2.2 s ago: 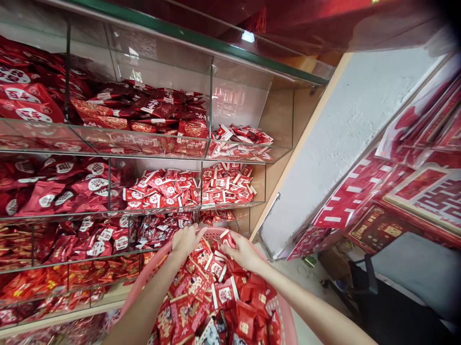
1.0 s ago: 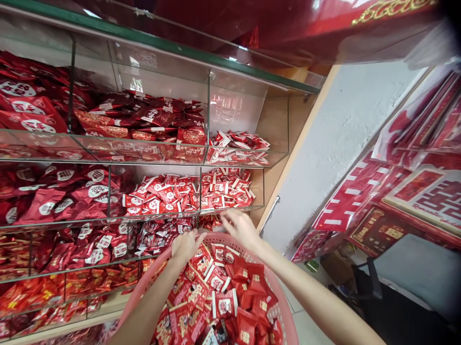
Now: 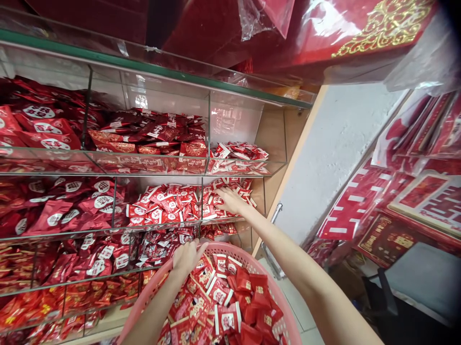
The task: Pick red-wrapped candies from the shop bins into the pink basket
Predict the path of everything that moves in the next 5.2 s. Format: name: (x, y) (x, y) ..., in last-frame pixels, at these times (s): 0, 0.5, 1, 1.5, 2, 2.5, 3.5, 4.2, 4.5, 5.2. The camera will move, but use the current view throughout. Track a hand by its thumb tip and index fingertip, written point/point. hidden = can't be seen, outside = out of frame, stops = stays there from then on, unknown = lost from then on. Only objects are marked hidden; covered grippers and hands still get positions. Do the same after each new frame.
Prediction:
pink plastic basket of candies: (214, 301) (213, 303) (213, 306) (213, 309) (212, 311) (212, 306) (212, 302) (213, 305) (212, 303) (213, 299)
red-and-white wrapped candy: hidden hidden hidden (230, 267) (229, 271) (230, 240) (231, 193) hidden hidden hidden
right hand: (217, 206)/(213, 193) (222, 205)/(207, 197) (230, 195)/(221, 184) (230, 250)/(220, 236) (229, 281)/(218, 261) unknown

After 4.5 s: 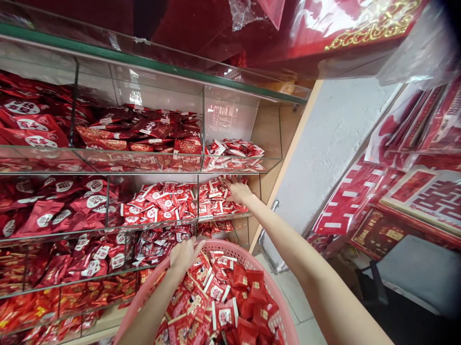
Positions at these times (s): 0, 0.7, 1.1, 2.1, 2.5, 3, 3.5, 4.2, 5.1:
pink plastic basket of candies: (210, 300) (210, 296) (209, 292) (210, 292) (208, 299) (210, 289) (209, 294) (209, 292) (209, 281)
red-and-white wrapped candy: (225, 315) (225, 315) (225, 315) (221, 295) (220, 295) (239, 187) (234, 189) (243, 187) hidden
right hand: (227, 200)/(222, 180) (230, 190)/(227, 179) (231, 176)/(233, 173) (218, 304)/(217, 296) (220, 291)/(223, 290) (238, 198)/(234, 192) (235, 190)/(233, 192) (240, 184)/(239, 187) (223, 253)/(219, 260)

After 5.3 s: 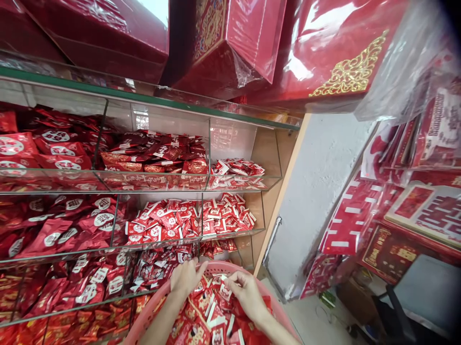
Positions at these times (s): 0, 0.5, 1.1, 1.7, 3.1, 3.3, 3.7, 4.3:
pink plastic basket of candies: (213, 311) (213, 310) (213, 301) (214, 306) (212, 329) (211, 326) (212, 326) (212, 315)
handful of red-and-white candies: (225, 288) (224, 319) (222, 204) hidden hidden hidden hidden hidden
handful of red-and-white candies: hidden hidden hidden hidden (230, 301) (231, 273) (221, 289) (233, 212)
right hand: (225, 276)/(229, 287) (223, 293)/(226, 299) (229, 217)/(215, 200) unknown

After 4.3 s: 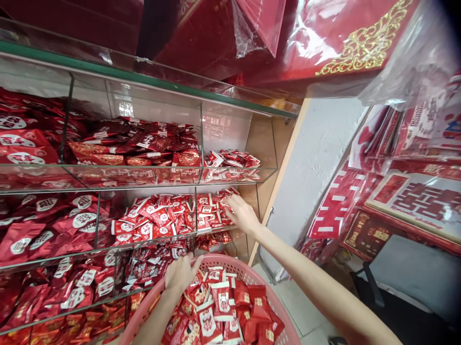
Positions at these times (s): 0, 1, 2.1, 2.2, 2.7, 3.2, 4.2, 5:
pink plastic basket of candies: (210, 308) (210, 307) (206, 292) (205, 291) (206, 292) (208, 298) (209, 307) (208, 291)
right hand: (227, 209)/(221, 206) (223, 203)/(223, 205) (196, 218)/(198, 196) (194, 217)/(195, 197) (196, 206)/(196, 199) (204, 188)/(208, 192) (220, 275)/(215, 268) (216, 261)/(216, 267)

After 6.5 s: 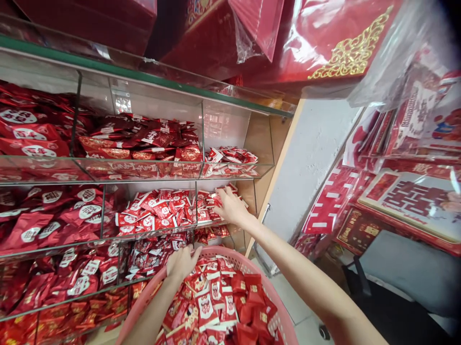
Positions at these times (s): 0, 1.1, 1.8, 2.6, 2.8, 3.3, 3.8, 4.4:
pink plastic basket of candies: (208, 304) (208, 295) (208, 289) (209, 288) (210, 289) (209, 299) (210, 303) (210, 309)
right hand: (216, 210)/(216, 196) (218, 260)/(214, 245) (224, 219)/(223, 215) (231, 210)/(234, 201) (230, 210)/(232, 202) (238, 203)/(236, 204) (240, 197)/(236, 189) (220, 260)/(221, 272)

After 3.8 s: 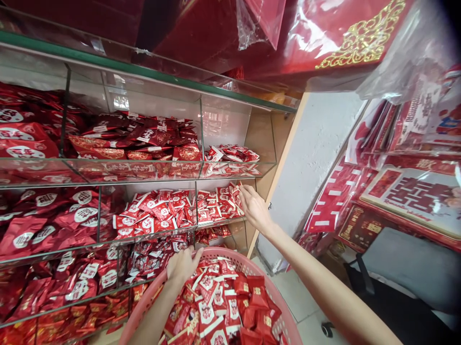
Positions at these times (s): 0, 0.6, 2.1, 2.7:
right hand: (241, 195)/(236, 188) (222, 261)/(222, 273) (210, 261)/(204, 260) (232, 237)/(221, 242)

